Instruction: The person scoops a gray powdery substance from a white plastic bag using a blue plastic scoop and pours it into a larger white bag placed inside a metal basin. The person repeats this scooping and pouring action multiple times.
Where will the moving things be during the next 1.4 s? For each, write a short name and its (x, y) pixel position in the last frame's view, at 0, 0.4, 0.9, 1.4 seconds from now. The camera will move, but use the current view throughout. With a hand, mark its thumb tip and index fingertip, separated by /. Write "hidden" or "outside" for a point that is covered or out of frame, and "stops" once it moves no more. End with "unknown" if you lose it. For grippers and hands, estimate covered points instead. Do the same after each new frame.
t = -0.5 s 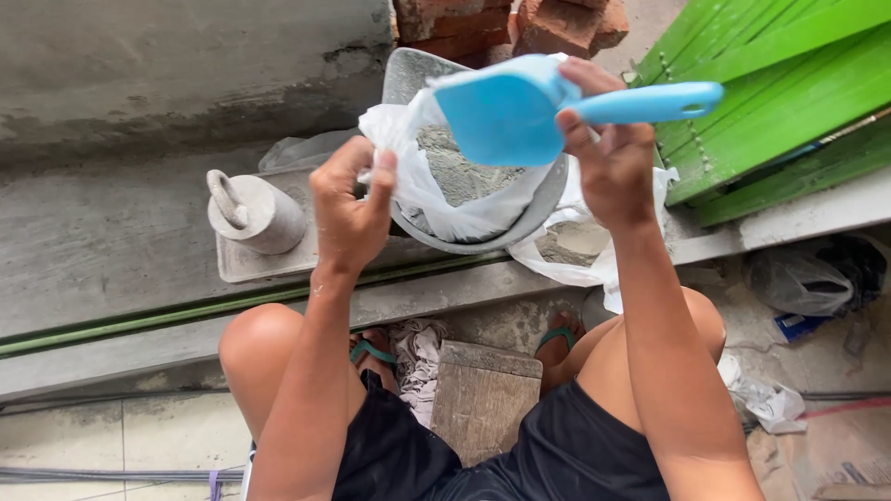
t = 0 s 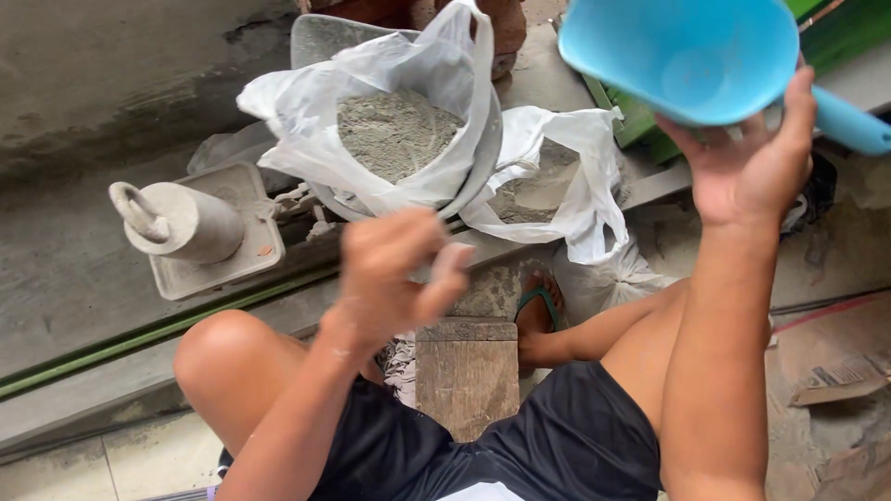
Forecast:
blue plastic scoop: (703, 58) (619, 193) (582, 160) (571, 186)
smaller white plastic bag of gray powder: (543, 181) (543, 181) (558, 153) (564, 151)
left hand: (462, 246)/(432, 272) (498, 250)/(451, 215) (519, 213)/(510, 219) (523, 197)/(528, 198)
right hand: (805, 81)/(775, 54) (640, 187)/(648, 167) (565, 174)/(571, 157) (575, 183)/(579, 172)

